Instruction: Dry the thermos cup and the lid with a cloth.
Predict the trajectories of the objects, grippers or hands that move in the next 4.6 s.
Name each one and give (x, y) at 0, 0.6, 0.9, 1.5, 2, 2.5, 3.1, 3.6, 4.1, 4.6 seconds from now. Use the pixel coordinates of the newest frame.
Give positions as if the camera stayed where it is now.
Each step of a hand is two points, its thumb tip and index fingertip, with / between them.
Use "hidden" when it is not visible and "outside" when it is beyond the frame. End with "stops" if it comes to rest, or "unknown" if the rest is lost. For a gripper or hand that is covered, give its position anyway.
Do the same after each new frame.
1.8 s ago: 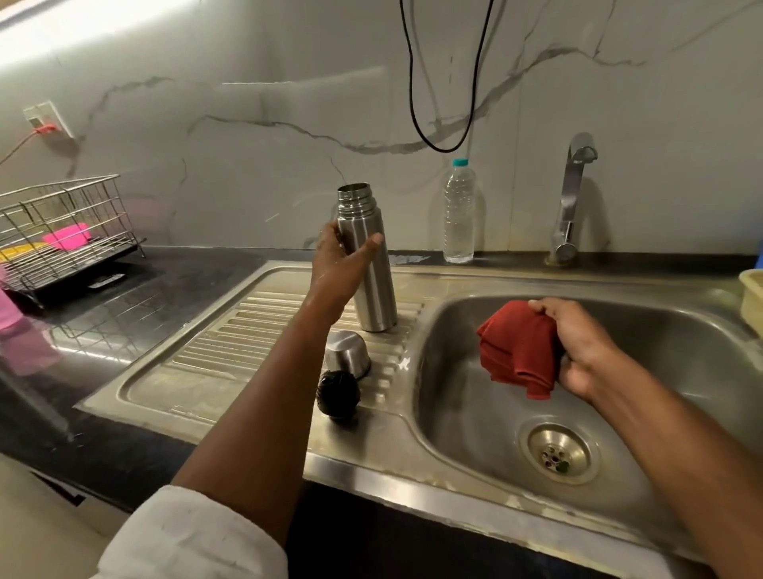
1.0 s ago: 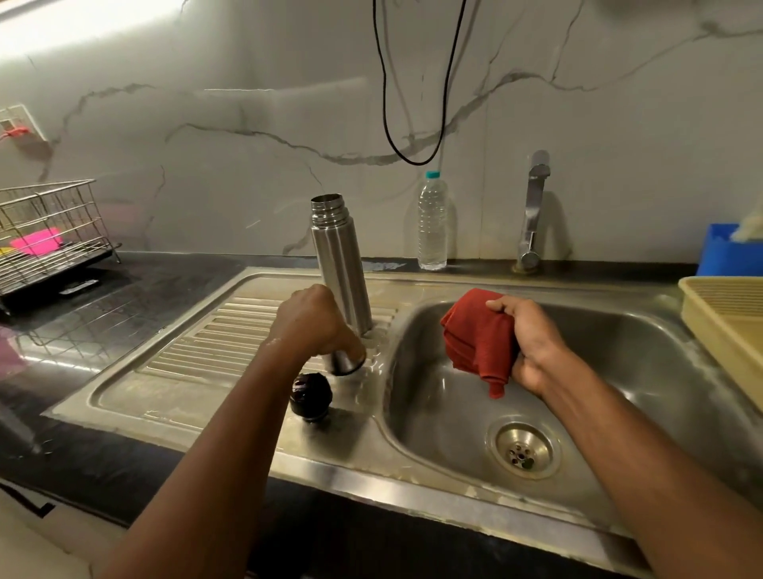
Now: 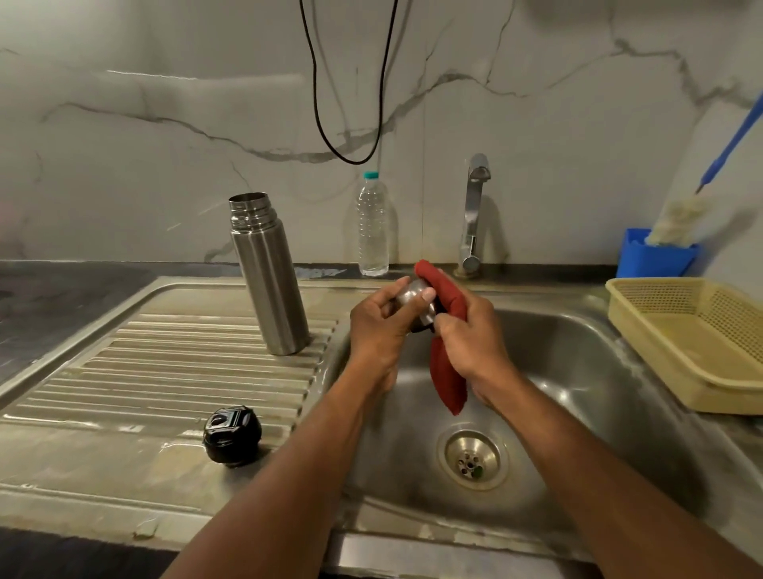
small steel thermos cup: (416, 300) (421, 296) (399, 312) (420, 284) (407, 285) (405, 285) (390, 283) (405, 279) (411, 281) (427, 280)
red cloth: (446, 337) (447, 335) (424, 314) (454, 316) (436, 322) (428, 327) (420, 330) (428, 331) (432, 333) (446, 330)
left hand: (431, 296)/(414, 284) (443, 308)/(414, 282) (428, 329)/(386, 266) (438, 301)/(400, 262) (430, 272)/(424, 276) (384, 272)/(409, 275) (413, 266)/(406, 273) (424, 258)/(419, 274) (433, 272)/(421, 276) (434, 284)/(423, 266)
right hand: (436, 315)/(427, 266) (440, 323)/(433, 264) (430, 337)/(411, 267) (440, 319)/(432, 245) (420, 325)/(435, 246) (413, 331)/(426, 248) (403, 332)/(418, 256) (411, 325)/(433, 258) (419, 321)/(423, 264) (429, 320)/(435, 259)

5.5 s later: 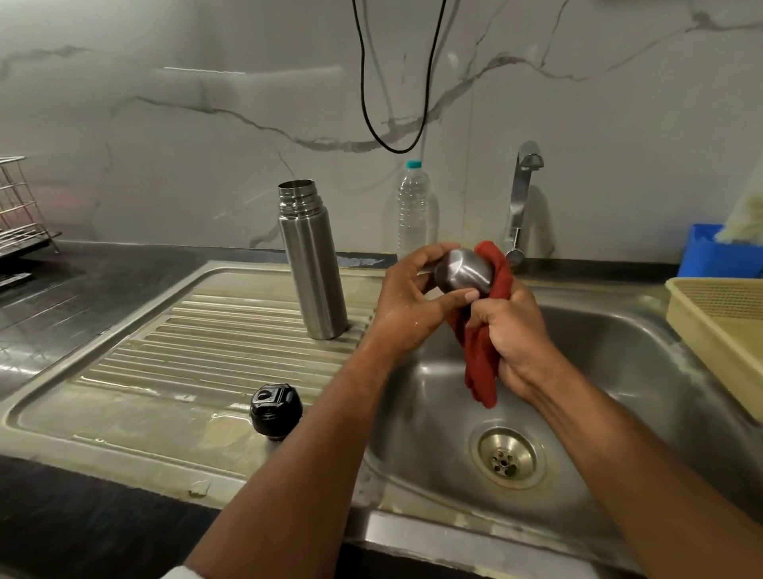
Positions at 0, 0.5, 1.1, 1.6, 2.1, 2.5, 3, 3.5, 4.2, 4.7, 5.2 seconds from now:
small steel thermos cup: (464, 273) (392, 299) (310, 355) stops
black thermos stopper lid: (275, 409) (275, 409) (275, 409) (305, 396) (447, 305) (425, 305) (434, 297) (448, 300) (432, 294) (436, 278) (433, 276)
red cloth: (483, 325) (472, 329) (477, 337) (471, 338) (493, 314) (444, 310) (463, 315) (474, 311) (460, 314) (466, 324) (461, 323)
left hand: (468, 299)/(447, 253) (408, 316)/(389, 282) (319, 372)/(294, 332) (319, 417)/(299, 371) (459, 332)/(439, 280) (458, 328)/(433, 283) (460, 312)/(425, 267) (469, 321)/(438, 269) (459, 309)/(427, 266) (451, 294)/(428, 261) (454, 295)/(429, 266)
right hand: (471, 327)/(472, 263) (473, 342)/(458, 308) (476, 350)/(459, 317) (468, 354)/(452, 316) (493, 326)/(487, 272) (461, 344)/(436, 275) (465, 339)/(455, 259) (474, 337)/(472, 255) (468, 341)/(458, 257) (460, 336)/(465, 256) (452, 336)/(465, 254)

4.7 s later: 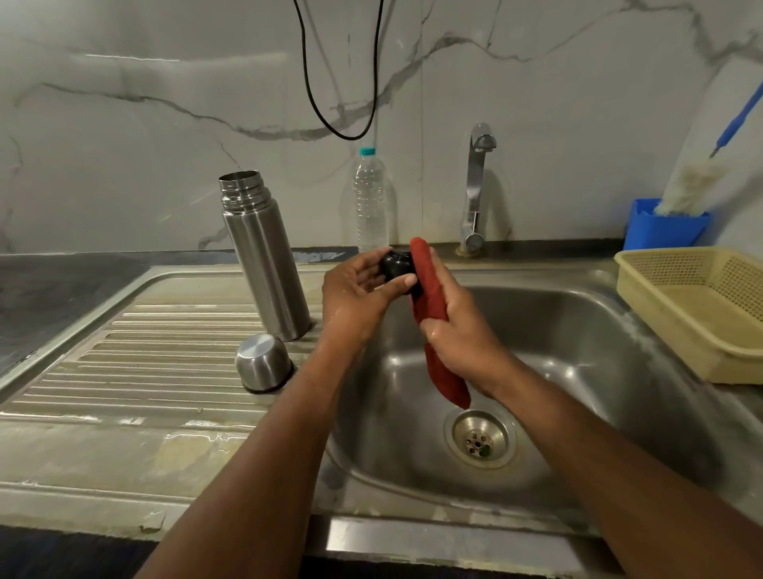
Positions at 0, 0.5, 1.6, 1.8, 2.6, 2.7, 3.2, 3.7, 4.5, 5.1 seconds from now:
black thermos stopper lid: (398, 267) (394, 266) (419, 280) (395, 283) (427, 272) (425, 274) (423, 287) (430, 274) (398, 259) (422, 265)
red cloth: (432, 313) (426, 312) (448, 314) (431, 318) (451, 312) (450, 311) (450, 313) (457, 307) (437, 303) (453, 303)
left hand: (414, 283)/(388, 251) (417, 284)/(390, 256) (428, 300)/(406, 268) (413, 297)/(385, 271) (427, 301)/(415, 269) (427, 302)/(418, 270) (425, 309)/(417, 277) (429, 298)/(426, 261) (417, 274)/(397, 243) (432, 291)/(411, 244)
right hand: (427, 325)/(425, 243) (418, 326)/(425, 241) (436, 319)/(433, 247) (426, 325)/(422, 254) (439, 315)/(434, 235) (441, 320)/(429, 241) (441, 319)/(424, 248) (445, 315)/(430, 241) (435, 320)/(424, 238) (440, 315)/(433, 233)

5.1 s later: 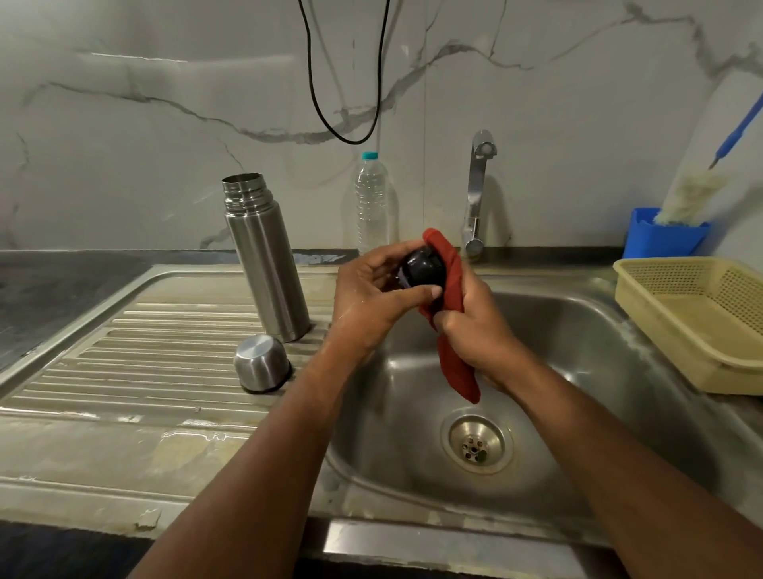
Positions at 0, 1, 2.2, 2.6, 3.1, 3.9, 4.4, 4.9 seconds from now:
black thermos stopper lid: (421, 270) (411, 272) (350, 280) (253, 401) (248, 402) (239, 405) stops
red cloth: (451, 308) (443, 310) (412, 328) (420, 327) (432, 337) (448, 325) (674, 257) (664, 321)
left hand: (431, 296)/(411, 249) (409, 287)/(399, 256) (374, 299)/(344, 260) (266, 423)/(249, 380) (317, 368)/(282, 314) (467, 281)/(451, 266) (647, 221)/(660, 204) (685, 269)/(679, 268)
right hand: (438, 320)/(433, 238) (441, 328)/(428, 249) (432, 348)/(403, 290) (433, 353)/(418, 302) (450, 346)/(433, 317) (507, 368)/(489, 353) outside (737, 310)/(755, 303)

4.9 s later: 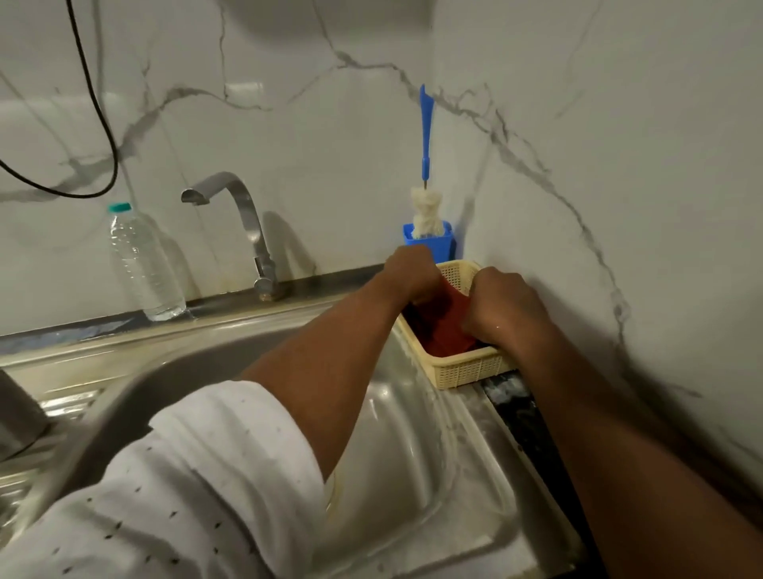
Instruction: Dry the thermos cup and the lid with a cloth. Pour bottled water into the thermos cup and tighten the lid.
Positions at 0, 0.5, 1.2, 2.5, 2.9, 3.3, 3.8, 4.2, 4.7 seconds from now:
clear plastic water bottle: (145, 265) (145, 265) (145, 265) (137, 345) (175, 384) (165, 397) (190, 383) (185, 386) (177, 395)
teal bottle cap: (119, 208) (119, 208) (119, 208) (96, 251) (100, 311) (115, 317) (121, 321) (104, 326) (33, 313)
left hand: (435, 274)/(423, 276) (441, 266)/(439, 265) (278, 275)/(276, 252) (140, 321)/(124, 292) (115, 325)/(131, 304) (114, 324)/(141, 305) (115, 329)/(125, 294) (123, 324)/(124, 295) (54, 323)/(37, 301)
right hand: (462, 306)/(475, 296) (495, 292)/(496, 281) (343, 294)/(342, 292) (98, 405)/(126, 340) (136, 436)/(162, 380) (110, 425)/(142, 386) (149, 406)/(177, 373) (147, 413)/(170, 378) (139, 424)/(160, 387)

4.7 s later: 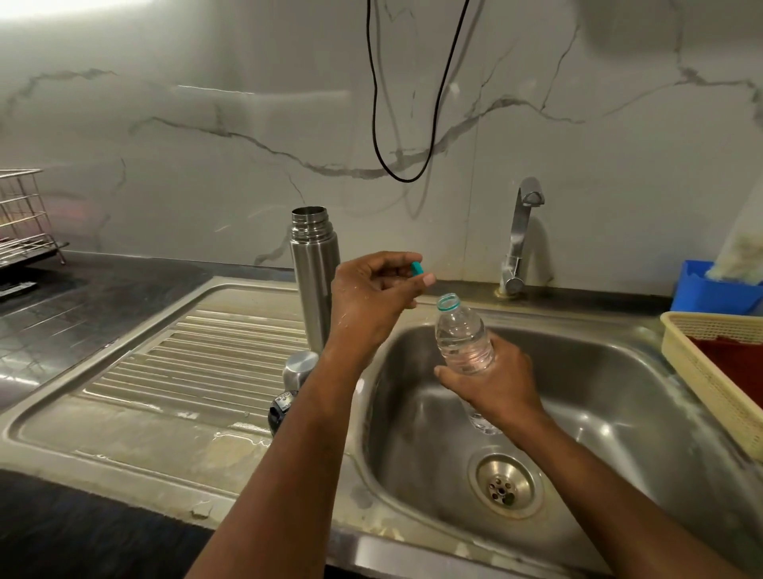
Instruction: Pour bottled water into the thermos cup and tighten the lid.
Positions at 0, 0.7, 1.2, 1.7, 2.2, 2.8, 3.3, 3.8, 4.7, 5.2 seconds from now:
steel thermos flask: (316, 277) (316, 277) (316, 277) (316, 277) (326, 281) (404, 303) (426, 317) stops
clear plastic water bottle: (469, 361) (471, 366) (473, 365) (472, 363) (464, 366) (542, 247) (563, 205) (547, 150) (511, 73) (511, 67)
teal bottle cap: (418, 269) (292, 447) (313, 482) stops
left hand: (429, 280)/(415, 260) (302, 467)/(306, 425) (326, 501)/(336, 458) (333, 285)/(273, 239) (355, 288)/(317, 253) (434, 315)/(409, 263) (460, 329)/(432, 272) (457, 323)/(424, 266) (462, 335)/(432, 277) (461, 331)/(429, 273)
right hand: (436, 373)/(455, 349) (437, 377)/(455, 352) (440, 374)/(456, 351) (438, 372)/(456, 349) (436, 385)/(449, 355) (485, 276)/(511, 248) (543, 255)/(544, 197) (553, 189)/(521, 123) (495, 41)/(481, 54) (498, 32)/(472, 35)

